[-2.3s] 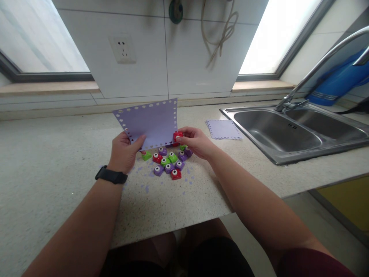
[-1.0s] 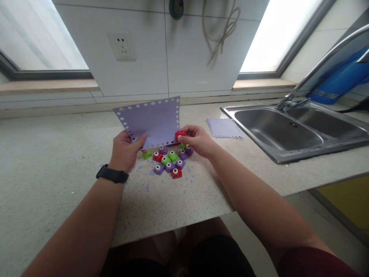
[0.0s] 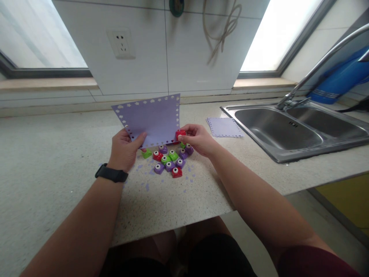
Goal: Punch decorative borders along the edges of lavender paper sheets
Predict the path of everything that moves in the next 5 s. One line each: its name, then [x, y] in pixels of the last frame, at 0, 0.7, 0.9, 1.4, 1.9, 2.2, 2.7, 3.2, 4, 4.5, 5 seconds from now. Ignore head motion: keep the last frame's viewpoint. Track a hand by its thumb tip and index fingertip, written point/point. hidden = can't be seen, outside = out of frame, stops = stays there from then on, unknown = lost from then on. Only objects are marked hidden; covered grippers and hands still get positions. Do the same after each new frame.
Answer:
right hand: [177, 138]/[179, 134] [176, 139]/[180, 135] [176, 140]/[180, 135] [177, 141]/[183, 135] [177, 144]/[186, 136] [177, 144]/[186, 136] [176, 142]/[181, 135] [178, 138]/[180, 133] [176, 141]/[180, 137] [176, 141]/[182, 137] [176, 141]/[183, 138]

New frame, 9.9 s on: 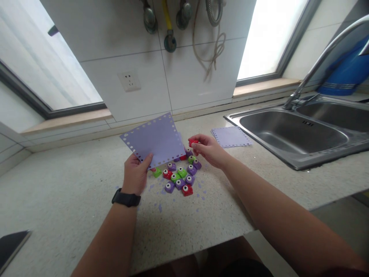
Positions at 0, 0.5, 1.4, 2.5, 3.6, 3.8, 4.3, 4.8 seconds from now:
lavender paper sheet with punched border: [156, 141] [155, 140] [161, 145] [159, 149] [164, 152] [164, 153] [160, 146] [164, 150]
red craft punch: [193, 142] [197, 135] [202, 128] [197, 135] [201, 140] [201, 140] [201, 143] [193, 153]
left hand: [154, 154]/[150, 151] [163, 154]/[153, 147] [177, 160]/[169, 160] [170, 162]/[167, 162] [172, 166]/[168, 170] [173, 166]/[170, 172] [172, 163]/[168, 161] [168, 169]/[165, 148]
right hand: [190, 145]/[190, 141] [196, 134]/[196, 127] [203, 131]/[203, 123] [195, 141]/[194, 130] [197, 146]/[201, 141] [197, 146]/[201, 141] [195, 152]/[203, 144] [190, 162]/[191, 153]

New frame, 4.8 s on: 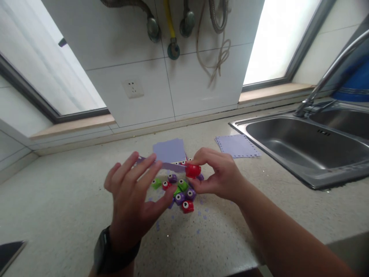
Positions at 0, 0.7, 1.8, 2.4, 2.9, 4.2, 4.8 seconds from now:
lavender paper sheet with punched border: [161, 165] hidden [160, 206] [159, 205] [160, 200] [131, 226] [122, 243]
red craft punch: [193, 169] [187, 184] [183, 166] [182, 167] [187, 158] [180, 174] [180, 174]
left hand: [166, 184]/[161, 166] [182, 192]/[184, 181] [171, 168]/[174, 168] [169, 169]/[174, 169] [167, 170]/[169, 169] [136, 258]/[143, 229] outside/[133, 268]
right hand: [189, 178]/[191, 170] [182, 193]/[186, 182] [183, 178]/[178, 155] [181, 181]/[177, 161] [186, 168]/[187, 154] [172, 175]/[172, 174] [163, 186]/[168, 182]

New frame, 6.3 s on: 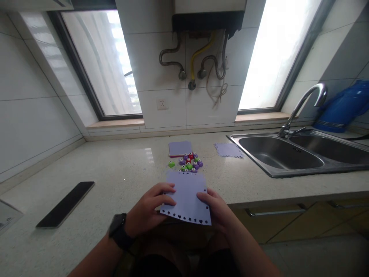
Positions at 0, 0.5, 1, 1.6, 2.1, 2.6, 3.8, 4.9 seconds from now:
lavender paper sheet with punched border: [186, 197] [228, 181] [227, 186] [236, 187] [236, 190] [233, 191] [170, 157] [165, 155]
left hand: [168, 208]/[175, 205] [173, 199]/[159, 184] [171, 169]/[161, 162] [177, 230]/[180, 196] [169, 183]/[171, 170] [167, 182]/[168, 172] [169, 164]/[169, 164] [168, 163]/[166, 164]
right hand: [195, 193]/[192, 190] [239, 186]/[236, 184] [234, 190]/[233, 188] [243, 191]/[243, 189] [244, 195]/[244, 194] [239, 195]/[239, 193] [189, 145]/[187, 146] [188, 152]/[186, 152]

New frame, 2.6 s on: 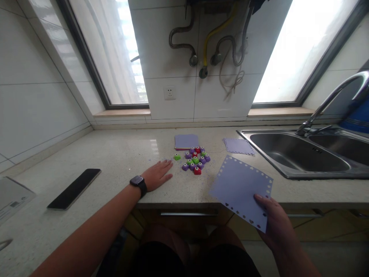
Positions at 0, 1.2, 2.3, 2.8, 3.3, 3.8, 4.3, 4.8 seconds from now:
lavender paper sheet with punched border: [242, 189] [175, 150] [170, 148] stops
red craft punch: hidden [198, 142] [194, 146] [193, 147] [191, 150] stops
left hand: [172, 175]/[173, 165] [174, 157]/[175, 156] [173, 156]/[171, 156] stops
right hand: [249, 195]/[249, 193] [197, 138]/[194, 139] [195, 145]/[192, 145] [193, 146]/[192, 146] [191, 149]/[191, 148] [189, 155]/[190, 152] stops

